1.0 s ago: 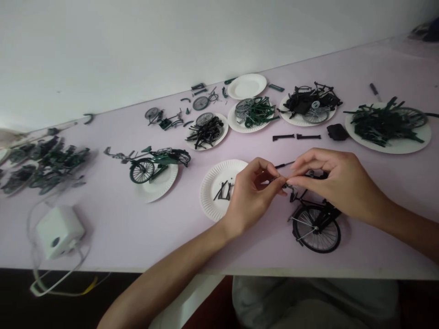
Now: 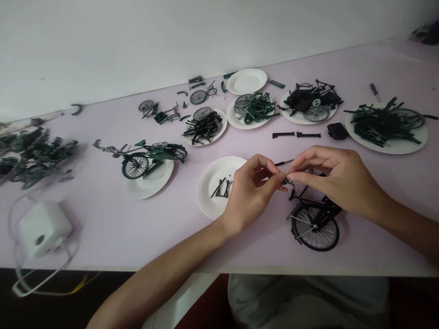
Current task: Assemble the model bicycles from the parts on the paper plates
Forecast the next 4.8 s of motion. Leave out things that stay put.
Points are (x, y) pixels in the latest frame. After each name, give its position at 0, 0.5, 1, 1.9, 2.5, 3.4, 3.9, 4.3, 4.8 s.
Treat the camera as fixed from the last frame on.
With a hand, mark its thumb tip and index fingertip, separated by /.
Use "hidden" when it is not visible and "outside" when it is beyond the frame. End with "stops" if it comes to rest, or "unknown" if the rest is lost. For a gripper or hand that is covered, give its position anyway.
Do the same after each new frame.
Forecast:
left hand: (288, 173)/(275, 175) (289, 173)/(276, 176) (290, 175)/(279, 176) (289, 173)/(275, 174) (287, 171)/(271, 173) (289, 176)/(277, 177) (290, 181)/(282, 176) (292, 185)/(297, 176) (289, 188)/(289, 185)
right hand: (288, 174)/(291, 170) (291, 177)/(292, 173) (293, 180)/(297, 179) (299, 185)/(292, 196) (297, 196)/(294, 205) (285, 188)/(281, 184) (287, 192)/(292, 195) (293, 181)/(289, 179) (300, 162)/(289, 157)

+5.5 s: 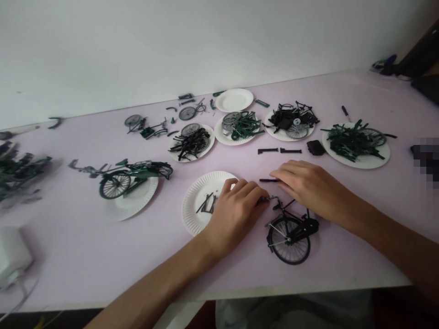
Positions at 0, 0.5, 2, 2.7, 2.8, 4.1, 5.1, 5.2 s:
miniature bicycle handlebar: (270, 198) (269, 201) (263, 195) (263, 192) (263, 193) (266, 189) (266, 194) (267, 194)
small black screwdriver: (271, 180) hidden (296, 167) (296, 167) (296, 167) (296, 167) (291, 162) (288, 163)
left hand: (266, 200)/(265, 201) (270, 202)/(267, 201) (267, 197)/(264, 195) (266, 198)/(267, 192) (266, 198)/(267, 192) (266, 189)/(260, 192) (265, 199)/(265, 191) (265, 199)/(265, 193)
right hand: (285, 180)/(272, 182) (288, 173)/(269, 165) (276, 194)/(272, 200) (274, 196)/(273, 200) (275, 194)/(272, 198) (272, 190)/(267, 190) (291, 166)/(279, 150) (289, 168)/(277, 155)

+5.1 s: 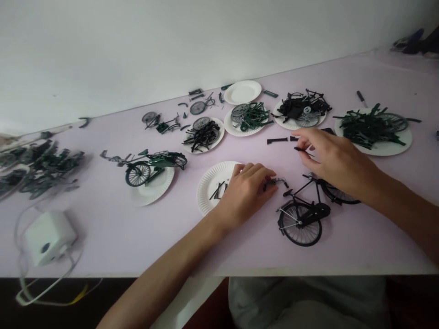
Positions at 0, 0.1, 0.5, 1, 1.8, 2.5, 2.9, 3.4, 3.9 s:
miniature bicycle handlebar: (276, 182) (276, 182) (275, 184) (275, 186) (279, 189) (278, 191) stops
small black screwdriver: (302, 149) (299, 149) (281, 169) (279, 170) (277, 174) (280, 176) (282, 178) (284, 180) hidden
left hand: (274, 187)/(274, 179) (275, 186)/(275, 181) (276, 188)/(275, 186) (277, 188)/(278, 185) (280, 190)/(281, 191) (281, 189)/(283, 191) (280, 189)/(279, 190) (279, 189)/(278, 191) (279, 191)/(278, 195)
right hand: (302, 153)/(289, 137) (299, 154)/(287, 142) (282, 175)/(277, 173) (280, 176)/(275, 174) (274, 179)/(270, 175) (275, 181)/(262, 175) (271, 183)/(280, 185) (276, 183)/(272, 186) (276, 188)/(260, 181)

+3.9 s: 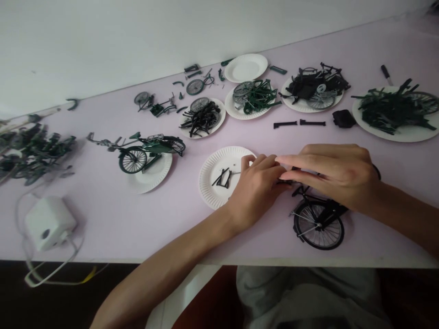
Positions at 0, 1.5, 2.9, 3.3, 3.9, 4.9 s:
miniature bicycle handlebar: (285, 182) (286, 182) (288, 184) (289, 183) (289, 176) (291, 168)
small black screwdriver: hidden hidden hidden hidden (380, 196) (299, 154)
left hand: (287, 179)/(286, 184) (291, 185)/(285, 183) (288, 184)/(283, 185) (289, 185)/(283, 184) (287, 178)/(283, 177) (288, 173)/(286, 168)

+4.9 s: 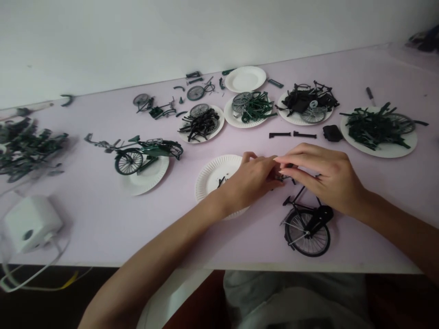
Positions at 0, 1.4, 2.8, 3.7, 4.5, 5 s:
miniature bicycle handlebar: (283, 176) (283, 176) (285, 176) (282, 165) (287, 163) (281, 172)
small black screwdriver: (289, 165) hidden (288, 165) (310, 157) (309, 162) (308, 157)
left hand: (281, 181)/(278, 176) (280, 180)/(278, 178) (281, 181)/(278, 178) (281, 168)/(284, 165) (285, 162)/(288, 162) (277, 176)/(279, 173)
right hand: (284, 169)/(273, 163) (283, 169)/(264, 156) (284, 171)/(266, 162) (292, 164)/(289, 157) (295, 167)/(294, 166) (299, 162)/(288, 157)

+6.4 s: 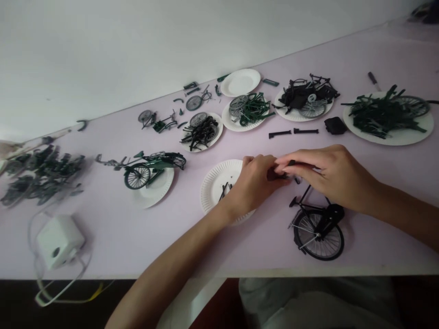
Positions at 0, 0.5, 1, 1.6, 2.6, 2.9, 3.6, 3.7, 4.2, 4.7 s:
black model bicycle: (324, 208) (324, 208) (324, 208) (324, 208) (324, 208) (323, 204) (308, 210) (308, 210) (299, 208) (298, 206)
miniature bicycle handlebar: (287, 175) (283, 176) (281, 174) (288, 171) (249, 159) (260, 165) (268, 166) (269, 167) (271, 177) (271, 176)
small black screwdriver: (296, 164) (287, 165) (315, 140) (309, 149) hidden hidden hidden hidden hidden hidden
left hand: (288, 180)/(280, 179) (288, 180)/(283, 180) (281, 176)/(284, 175) (288, 171)/(291, 170) (247, 160)/(247, 160) (263, 172)/(260, 167) (265, 167)/(268, 166) (267, 169)/(268, 168) (274, 180)/(275, 173) (271, 179)/(278, 174)
right hand: (284, 169)/(272, 166) (275, 170)/(283, 170) (305, 143)/(301, 141) (306, 152)/(296, 150) (330, 180)/(325, 161) (323, 183)/(318, 172) (305, 171)/(302, 172) (304, 172)/(299, 173) (300, 187)/(296, 179) (301, 183)/(293, 162)

